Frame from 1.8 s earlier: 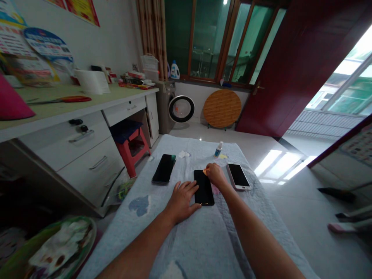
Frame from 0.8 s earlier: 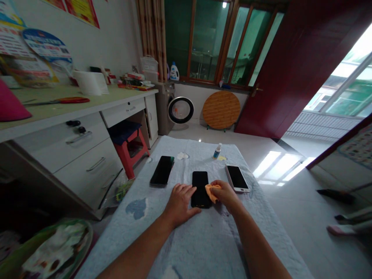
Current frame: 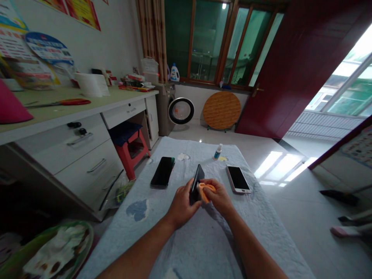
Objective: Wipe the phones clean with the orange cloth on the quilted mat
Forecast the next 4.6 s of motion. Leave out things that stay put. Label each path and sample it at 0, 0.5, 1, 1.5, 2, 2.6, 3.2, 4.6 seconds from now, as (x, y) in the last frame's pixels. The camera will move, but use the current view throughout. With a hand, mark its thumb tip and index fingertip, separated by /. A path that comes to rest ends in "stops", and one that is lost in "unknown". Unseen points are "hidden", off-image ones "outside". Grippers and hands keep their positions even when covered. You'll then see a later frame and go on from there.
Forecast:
orange cloth: (205, 191) (203, 189) (203, 185) (204, 181) (199, 180) (205, 176) (208, 181) (195, 160)
black phone with white sticker: (197, 184) (197, 185) (198, 182) (199, 178) (198, 175) stops
left hand: (199, 202)/(196, 179) (199, 203)/(195, 185) (200, 198)/(196, 181) (201, 194)/(197, 178) (200, 189)/(196, 174) stops
right hand: (204, 188)/(202, 184) (202, 188)/(199, 184) (203, 185)/(199, 183) (203, 181)/(200, 179) (200, 182)/(196, 182) (206, 176)/(204, 177) (208, 180)/(207, 180) (194, 159)/(194, 161)

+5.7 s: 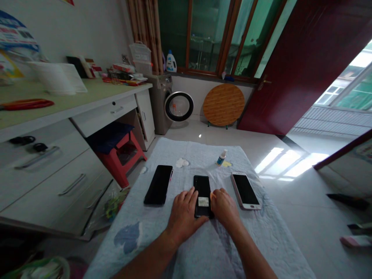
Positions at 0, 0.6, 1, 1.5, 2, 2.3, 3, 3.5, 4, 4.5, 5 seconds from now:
orange cloth: (212, 197) (213, 194) (213, 198) (213, 197) (212, 195) (212, 193) (210, 188) stops
black phone with white sticker: (202, 196) (203, 194) (202, 195) (202, 195) (202, 194) (202, 193) (200, 188) stops
left hand: (206, 218)/(199, 193) (206, 216)/(199, 192) (205, 216)/(198, 192) (204, 216)/(198, 192) (199, 216)/(198, 191) (198, 214)/(198, 190) (198, 208)/(196, 184) stops
right hand: (214, 196)/(212, 200) (214, 195)/(212, 198) (214, 197)/(213, 201) (214, 195)/(213, 200) (213, 194)/(213, 200) (214, 193)/(213, 198) (212, 187)/(211, 192) stops

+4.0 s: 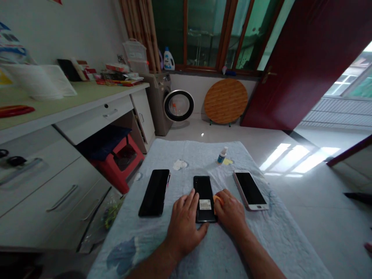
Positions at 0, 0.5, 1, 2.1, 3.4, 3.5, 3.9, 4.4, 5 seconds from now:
orange cloth: (216, 199) (216, 199) (216, 199) (214, 190) (211, 185) (211, 184) (210, 181) (207, 181) (207, 173)
right hand: (218, 199)/(216, 203) (218, 199)/(216, 202) (218, 199)/(216, 202) (216, 187)/(213, 187) (213, 183)/(210, 187) (213, 181)/(210, 184) (211, 177)/(208, 181) (208, 181)/(208, 180) (208, 174)/(206, 176)

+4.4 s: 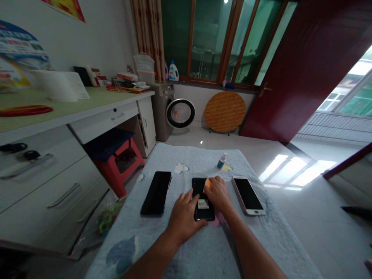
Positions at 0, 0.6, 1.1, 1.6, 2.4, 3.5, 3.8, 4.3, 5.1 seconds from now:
orange cloth: (207, 184) (207, 177) (192, 176) (208, 177) (213, 212) (194, 185) (198, 209) (201, 177) hidden
left hand: (206, 223)/(199, 195) (206, 224)/(199, 195) (206, 224)/(198, 193) (206, 222)/(198, 194) (207, 220)/(198, 194) (205, 220)/(194, 186) (204, 220)/(195, 186) (205, 222)/(196, 188) (202, 216)/(189, 182)
right hand: (208, 184)/(208, 184) (208, 178)/(206, 180) (195, 176)/(193, 176) (209, 178)/(208, 179) (215, 214)/(212, 219) (195, 189)/(193, 190) (201, 214)/(196, 213) (202, 180)/(199, 181) (194, 205)/(193, 207)

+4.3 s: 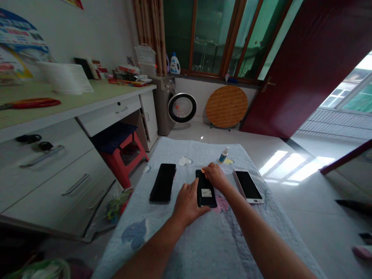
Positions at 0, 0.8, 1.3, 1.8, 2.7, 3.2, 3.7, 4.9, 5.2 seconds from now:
orange cloth: (203, 170) hidden hidden (213, 212) (200, 207) (222, 206) (206, 193) (199, 195) (208, 189)
left hand: (208, 208)/(200, 179) (205, 204)/(194, 173) (200, 211)/(202, 186) (197, 211)/(202, 186) (200, 197)/(203, 185) (201, 198)/(203, 186) (196, 193)/(202, 183) (204, 208)/(201, 178) (207, 211)/(202, 184)
right hand: (205, 172)/(202, 173) (197, 194)/(196, 196) (202, 208)/(197, 211) (217, 213)/(213, 220) (203, 210)/(201, 209) (222, 201)/(221, 203) (208, 198)/(205, 199) (204, 203)/(200, 206) (210, 196)/(205, 197)

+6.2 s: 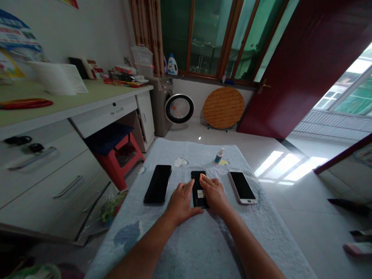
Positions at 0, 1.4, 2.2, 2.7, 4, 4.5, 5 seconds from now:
orange cloth: (202, 177) (202, 170) (211, 199) (210, 194) hidden (193, 207) (198, 212)
left hand: (201, 211)/(196, 180) (202, 210)/(199, 185) (202, 208)/(199, 185) (201, 210)/(198, 186) (199, 209)/(186, 172) (198, 212)/(197, 181) (198, 223)/(198, 187)
right hand: (205, 189)/(198, 180) (204, 170)/(201, 171) (213, 202)/(208, 204) (212, 201)/(206, 202) (191, 181)/(188, 184) (198, 207)/(191, 212) (201, 216)/(197, 224)

